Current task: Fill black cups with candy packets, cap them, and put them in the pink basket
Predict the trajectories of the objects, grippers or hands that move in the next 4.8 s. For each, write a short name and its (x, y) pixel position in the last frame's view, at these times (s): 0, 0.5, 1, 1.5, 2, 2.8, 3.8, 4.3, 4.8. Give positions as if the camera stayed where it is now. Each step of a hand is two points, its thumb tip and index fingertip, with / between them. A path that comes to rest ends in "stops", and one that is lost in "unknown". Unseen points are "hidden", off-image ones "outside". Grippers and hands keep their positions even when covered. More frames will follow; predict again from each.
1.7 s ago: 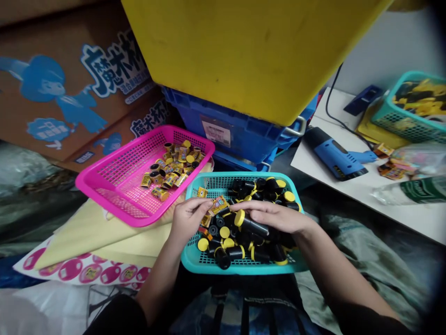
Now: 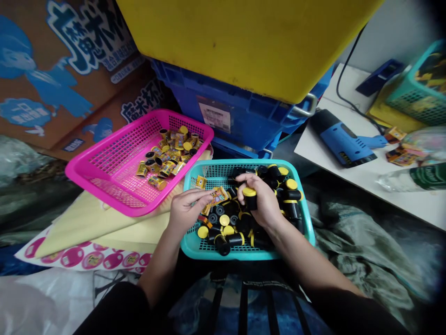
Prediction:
yellow printed packet: (218, 195) (220, 196) (223, 199) (217, 203) (207, 203) hidden hidden hidden hidden
black cup with yellow lid: (250, 198) (242, 187) (232, 196) (223, 203) (215, 201) hidden hidden hidden hidden
yellow printed packet: hidden hidden hidden hidden hidden (202, 206) (209, 190) stops
left hand: (209, 197)/(214, 193) (212, 196)/(214, 191) (218, 198)/(221, 190) (231, 208)/(226, 195) (224, 207)/(218, 191) (183, 189)/(184, 178) (203, 192)/(195, 180) (211, 188)/(204, 173) (206, 191)/(201, 181)
right hand: (246, 181)/(238, 182) (251, 184)/(243, 176) (237, 202)/(233, 189) (235, 198)/(220, 192) (221, 200)/(211, 190) (207, 198)/(211, 200) (220, 185)/(218, 192) (215, 180)/(223, 196) (230, 209)/(226, 198)

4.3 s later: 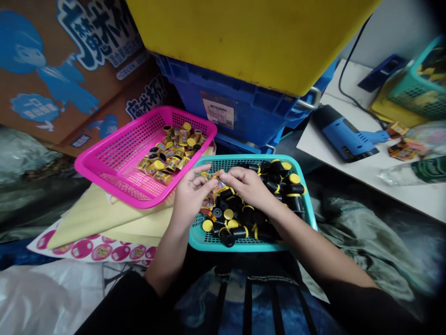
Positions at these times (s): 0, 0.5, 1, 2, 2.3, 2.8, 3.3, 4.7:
yellow printed packet: (217, 180) (214, 182) (220, 182) (217, 189) (213, 187) hidden hidden hidden
black cup with yellow lid: hidden (236, 193) (239, 178) (224, 188) (221, 186) hidden hidden hidden
left hand: (217, 180)/(210, 166) (212, 183)/(207, 174) (214, 183)/(215, 180) (230, 196)/(224, 182) (227, 193)/(222, 178) (206, 184)/(209, 176) (213, 191)/(213, 177) (215, 181)/(208, 168)
right hand: (221, 172)/(228, 188) (234, 202)/(230, 192) (246, 184)/(240, 172) (231, 185)/(218, 178) (227, 181)/(214, 175) (209, 196)/(212, 194) (214, 195)/(217, 197) (237, 209)/(233, 200)

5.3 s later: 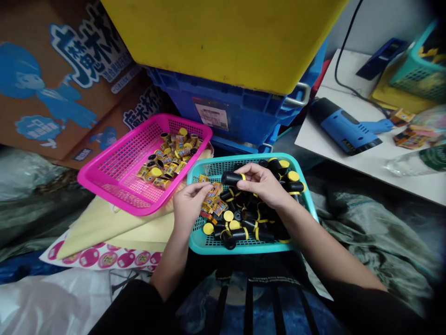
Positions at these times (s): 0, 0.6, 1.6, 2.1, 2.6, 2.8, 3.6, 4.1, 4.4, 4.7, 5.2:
black cup with yellow lid: (233, 179) (231, 183) (228, 186) (216, 188) (219, 192) (215, 187) hidden hidden hidden hidden hidden
black cup with yellow lid: hidden hidden hidden hidden hidden hidden hidden hidden hidden (234, 173) (224, 181)
left hand: (211, 186)/(209, 183) (213, 184)/(209, 178) (207, 181)/(208, 178) (221, 194)/(216, 184) (226, 198)/(220, 185) (219, 190)/(213, 178) (217, 186)/(209, 171) (213, 183)/(210, 178) (207, 180)/(206, 178) (200, 179)/(201, 178) (199, 178)/(202, 176)
right hand: (237, 186)/(237, 176) (216, 184)/(224, 193) (231, 185)/(230, 178) (223, 194)/(223, 184) (228, 184)/(214, 182) (226, 175)/(210, 182) (215, 184)/(221, 190) (234, 194)/(229, 193) (232, 196)/(226, 193) (241, 172)/(232, 165) (230, 186)/(227, 176)

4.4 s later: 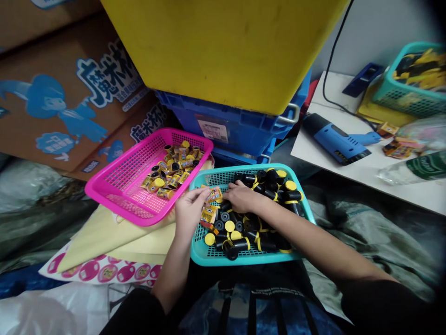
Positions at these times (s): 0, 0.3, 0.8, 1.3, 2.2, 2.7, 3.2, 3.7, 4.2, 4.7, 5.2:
black cup with yellow lid: hidden (234, 184) (225, 191) (216, 199) hidden hidden hidden hidden hidden hidden hidden
yellow printed packet: hidden hidden hidden hidden (209, 212) (209, 198) (213, 191) (216, 194) (214, 196) (210, 192) (214, 195)
left hand: (209, 191)/(208, 188) (203, 190)/(203, 189) (202, 188)/(204, 186) (220, 204)/(214, 192) (189, 189)/(190, 183) (208, 195)/(201, 186) (205, 191)/(200, 184) (212, 189)/(202, 179) (212, 193)/(204, 184) (210, 193)/(205, 188) (210, 194)/(209, 191)
right hand: (233, 206)/(227, 203) (242, 183)/(233, 176) (231, 196)/(228, 187) (224, 194)/(216, 189) (215, 205)/(219, 207) (212, 210)/(211, 209) (214, 189)/(217, 194) (213, 187)/(221, 195) (224, 223)/(220, 211) (225, 220)/(218, 208) (240, 180)/(239, 175)

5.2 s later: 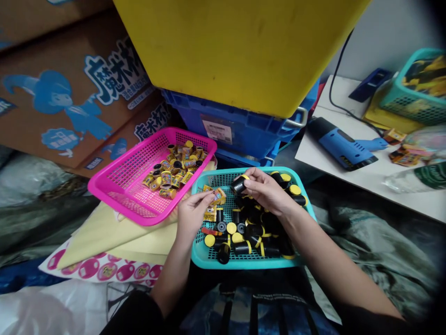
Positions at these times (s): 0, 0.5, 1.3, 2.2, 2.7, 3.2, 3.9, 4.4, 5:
black cup with yellow lid: (240, 184) (232, 193) (233, 194) (224, 200) hidden hidden hidden hidden hidden
yellow printed packet: hidden hidden hidden hidden (211, 210) (210, 201) (221, 200) (209, 202) (217, 203)
left hand: (213, 195)/(212, 192) (215, 194)/(215, 190) (223, 198)/(222, 192) (230, 208)/(225, 195) (206, 197)/(206, 186) (205, 198)/(204, 195) (222, 202)/(216, 191) (207, 202)/(207, 197) (215, 202)/(215, 197)
right hand: (245, 182)/(244, 178) (236, 190)/(233, 188) (233, 197)/(230, 192) (232, 195)/(218, 193) (211, 212)/(216, 205) (221, 208)/(216, 204) (227, 192)/(229, 202) (228, 237)/(227, 229) (232, 197)/(231, 193)

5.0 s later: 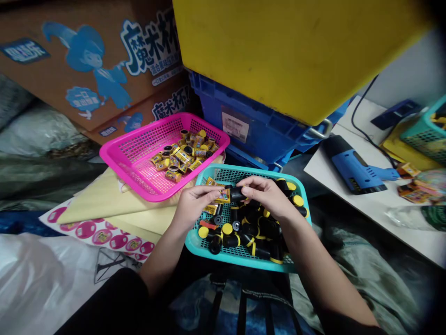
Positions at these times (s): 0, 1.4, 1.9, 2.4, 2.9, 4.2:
left hand: (221, 193)/(221, 188) (201, 159)/(188, 136) (207, 186)/(211, 187) (214, 189)/(209, 189) (221, 189)/(214, 177) (222, 191)/(214, 178)
right hand: (240, 191)/(238, 188) (214, 197)/(221, 196) (222, 198)/(215, 194) (227, 192)/(226, 198) (227, 189)/(232, 195) (245, 190)/(235, 191)

